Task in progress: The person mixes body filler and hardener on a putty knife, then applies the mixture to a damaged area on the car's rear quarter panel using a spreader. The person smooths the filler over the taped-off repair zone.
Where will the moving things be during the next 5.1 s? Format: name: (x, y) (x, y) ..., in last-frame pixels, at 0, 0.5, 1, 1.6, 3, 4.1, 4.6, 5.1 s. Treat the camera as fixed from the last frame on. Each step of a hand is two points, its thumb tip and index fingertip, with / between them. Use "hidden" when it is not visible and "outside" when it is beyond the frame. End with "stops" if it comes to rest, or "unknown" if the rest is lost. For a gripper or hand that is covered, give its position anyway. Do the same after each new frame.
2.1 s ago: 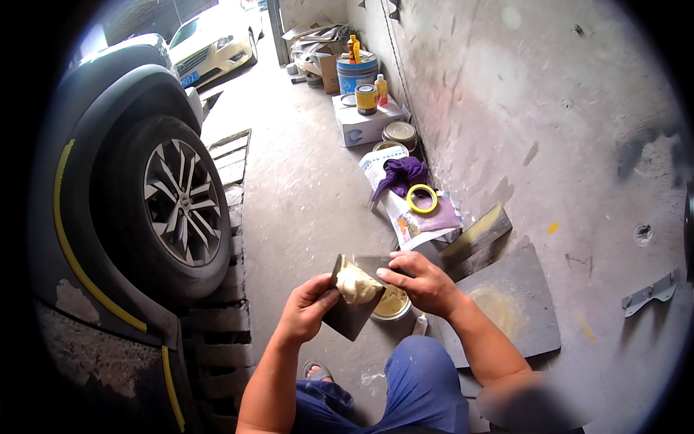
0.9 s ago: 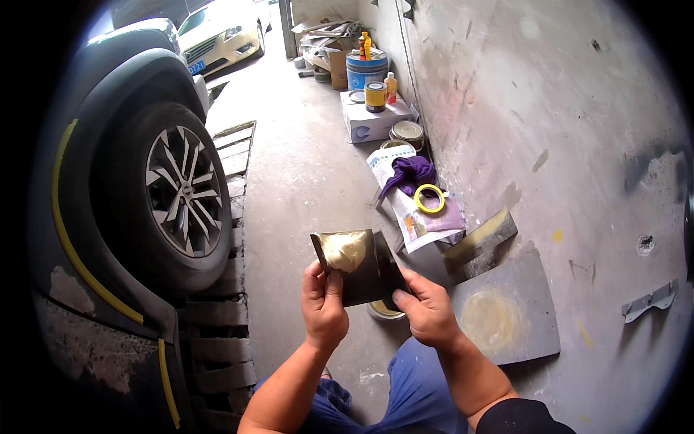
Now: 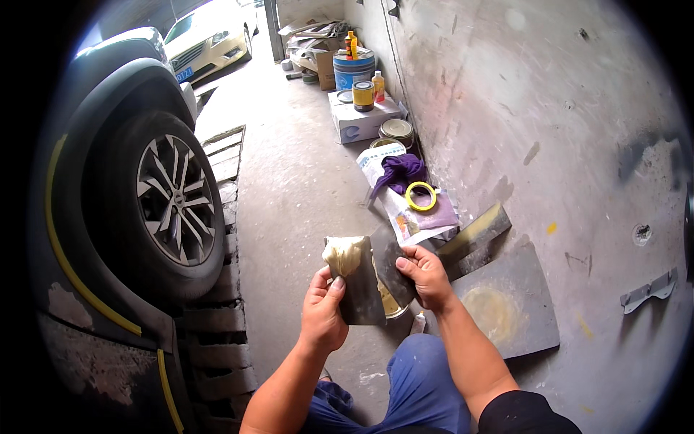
dark putty knife loaded with filler: (355, 281) (347, 269) (348, 285) (339, 273) (336, 268) (328, 318) (294, 287) (270, 304)
bare dark steel putty knife: (395, 275) (385, 283) (396, 258) (404, 252) (388, 253) (333, 288) (403, 282) hidden
left hand: (340, 279)/(344, 262) (349, 296)/(349, 263) (334, 291)/(341, 270) (327, 280)/(330, 257) (326, 276)/(328, 251) (309, 317)/(316, 290) (276, 298)/(278, 276) (257, 312)/(255, 288)
right hand: (401, 263)/(394, 253) (396, 283)/(393, 268) (423, 271)/(418, 254) (417, 274)/(408, 242) (405, 266)/(392, 262) (373, 308)/(351, 302) (410, 286)/(407, 266) (378, 302)/(376, 302)

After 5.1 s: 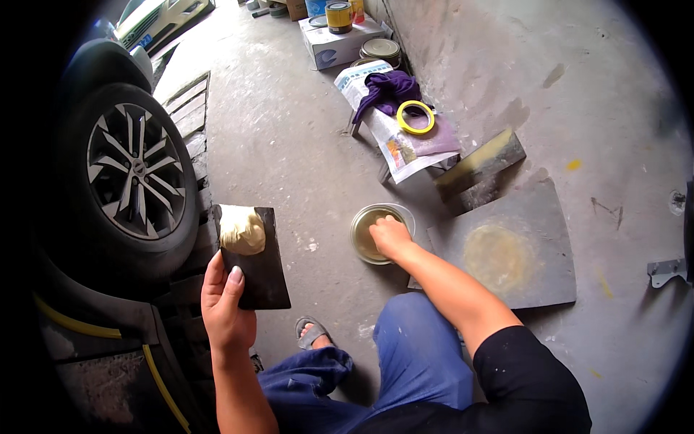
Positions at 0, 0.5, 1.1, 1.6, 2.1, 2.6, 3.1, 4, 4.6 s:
dark putty knife loaded with filler: (252, 258) (253, 273) (273, 259) (348, 253) (362, 270) (332, 233) (397, 224) (277, 244) (249, 273)
bare dark steel putty knife: hidden hidden (384, 224) (417, 220) (400, 227) (402, 258) (415, 179) (412, 227) hidden
left hand: (236, 272)/(231, 240) (238, 288)/(231, 257) (258, 272)/(256, 244) (328, 258)/(335, 231) (343, 270)/(351, 245) (325, 264)/(317, 233) (339, 262)/(347, 237) (263, 256)/(262, 227) (233, 287)/(230, 259)
right hand: (380, 238)/(378, 237) (378, 247)/(377, 247) (410, 230)/(401, 225) (461, 244)/(462, 237) (433, 250)/(419, 247) (426, 258)/(420, 229) (436, 220)/(424, 185) (424, 237)/(417, 214) (381, 255)/(382, 254)

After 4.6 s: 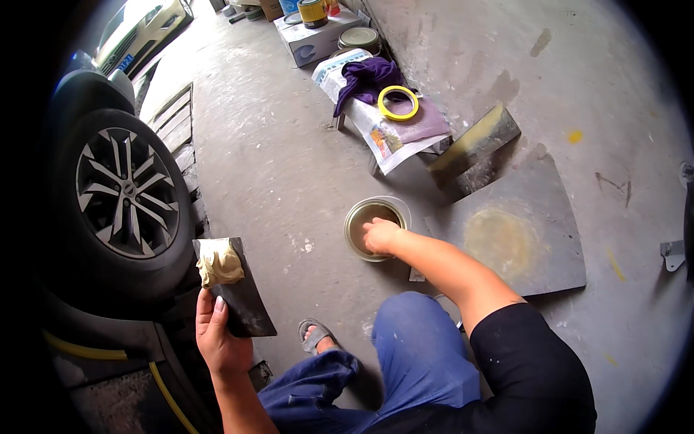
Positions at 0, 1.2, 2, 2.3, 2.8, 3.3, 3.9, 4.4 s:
dark putty knife loaded with filler: (233, 286) (261, 293) (271, 282) (309, 261) (359, 265) (331, 232) (371, 272) (268, 258)
bare dark steel putty knife: hidden hidden (384, 227) (394, 214) (404, 236) (448, 208) (374, 207) (280, 214)
left hand: (219, 302)/(213, 274) (244, 306)/(243, 274) (253, 296)/(252, 266) (291, 268)/(296, 245) (336, 264)/(344, 234) (314, 257)/(312, 223) (352, 286)/(353, 249) (255, 276)/(253, 245)
right hand: (379, 250)/(379, 249) (365, 241)/(367, 240) (401, 230)/(395, 230) (438, 227)/(425, 217) (445, 262)/(434, 260) (463, 221)/(462, 191) (445, 238)/(437, 233) (456, 319)/(462, 319)

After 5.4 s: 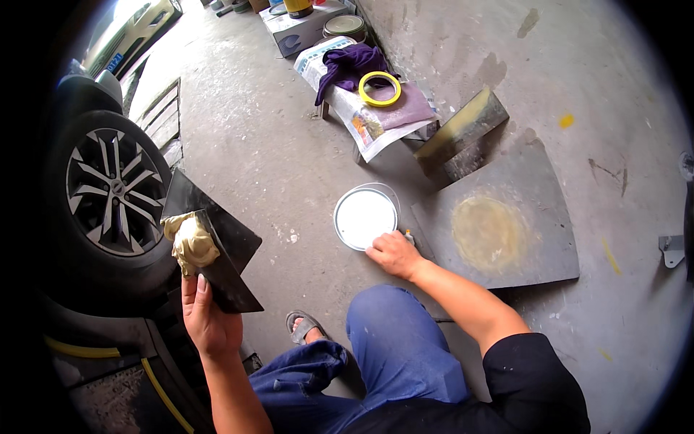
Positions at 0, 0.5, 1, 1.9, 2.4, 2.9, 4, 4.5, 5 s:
dark putty knife loaded with filler: (213, 264) (212, 267) (214, 275) (277, 239) (283, 230) stops
bare dark steel putty knife: (211, 220) (213, 225) (215, 234) (248, 193) (252, 181) stops
round metal can lid: (365, 218) (336, 180) stops
small white hardener tube: (409, 237) (409, 237) (401, 253) (333, 260) (308, 262) (298, 259) (312, 261) (307, 258) (320, 259)
left hand: (199, 283)/(191, 250) (199, 286)/(192, 255) (201, 293)/(193, 263) (263, 251)/(258, 227) (271, 243)/(266, 219) stops
right hand: (376, 254)/(375, 248) (369, 212)/(372, 211) (400, 249)/(413, 241) (333, 241)/(334, 222) (318, 233)/(313, 206) (323, 220)/(308, 208) (332, 223)/(322, 217) (324, 217)/(312, 210) (324, 218)/(311, 206)

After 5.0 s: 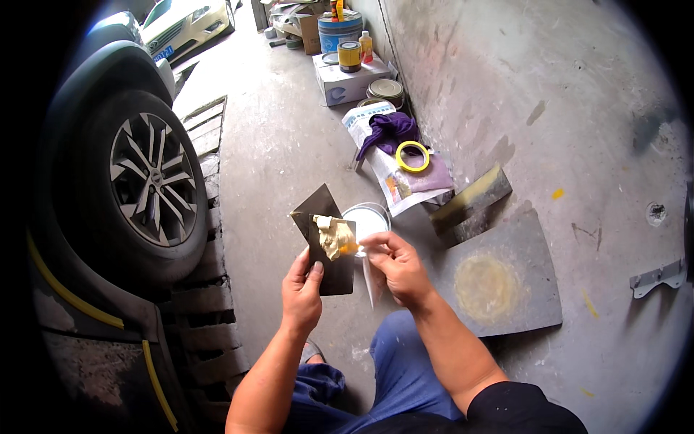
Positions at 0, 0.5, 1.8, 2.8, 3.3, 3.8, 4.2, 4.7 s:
dark putty knife loaded with filler: (332, 255) (318, 259) (348, 256) (359, 257) (371, 244) (370, 230) (352, 249) (356, 246)
bare dark steel putty knife: (314, 207) (305, 209) (345, 221) (424, 256) (412, 251) (413, 270) (426, 260) (432, 253)
small white hardener tube: (372, 273) (414, 278) (392, 310) stops
long filler-stained metal spreader: hidden hidden (481, 243) (464, 272) (426, 311) (422, 305) (445, 298) (448, 282)
left hand: (320, 264)/(318, 243) (305, 267)/(305, 245) (340, 258)/(342, 244) (355, 261)/(358, 247) (365, 249)/(361, 237) (363, 239)/(358, 223) (346, 251)/(344, 238) (352, 259)/(349, 255)
right hand: (370, 249)/(362, 239) (409, 270)/(413, 262) (491, 248)/(487, 244) (455, 259)/(430, 258) (424, 286)/(423, 264) (419, 280)/(414, 271) (449, 264)/(430, 267) (454, 254)/(434, 256)

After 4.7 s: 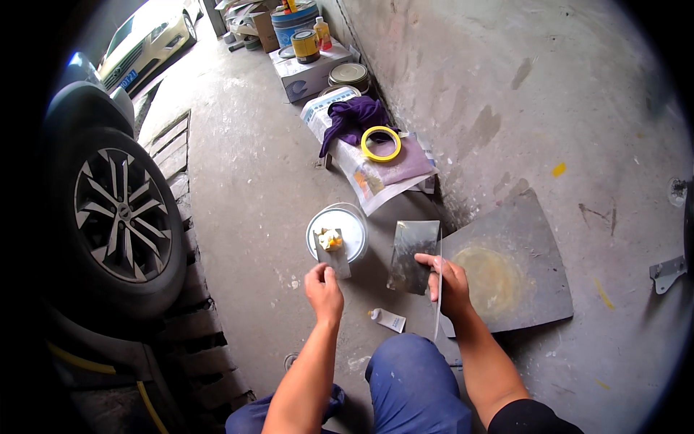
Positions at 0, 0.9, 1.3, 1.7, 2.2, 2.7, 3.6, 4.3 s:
bare dark steel putty knife: (414, 256) (399, 208) hidden hidden hidden (301, 232) (176, 369) (185, 405)
long filler-stained metal spreader: (439, 284) (293, 278) (298, 302) (313, 280) (300, 278) (256, 315) (218, 346) (203, 376)
left hand: (328, 270)/(324, 265) (265, 284)/(279, 287) (265, 297)/(274, 303) (287, 362)/(293, 370) (280, 371)/(280, 352) (236, 368)/(242, 357) (204, 410)/(221, 412) outside/(197, 433)
right hand: (440, 256)/(418, 258) (404, 228)/(412, 196) (316, 276)/(328, 282) (346, 235)/(346, 254) (342, 232)/(341, 253) (315, 255)/(331, 209) (193, 388)/(188, 368) (205, 389)/(182, 385)

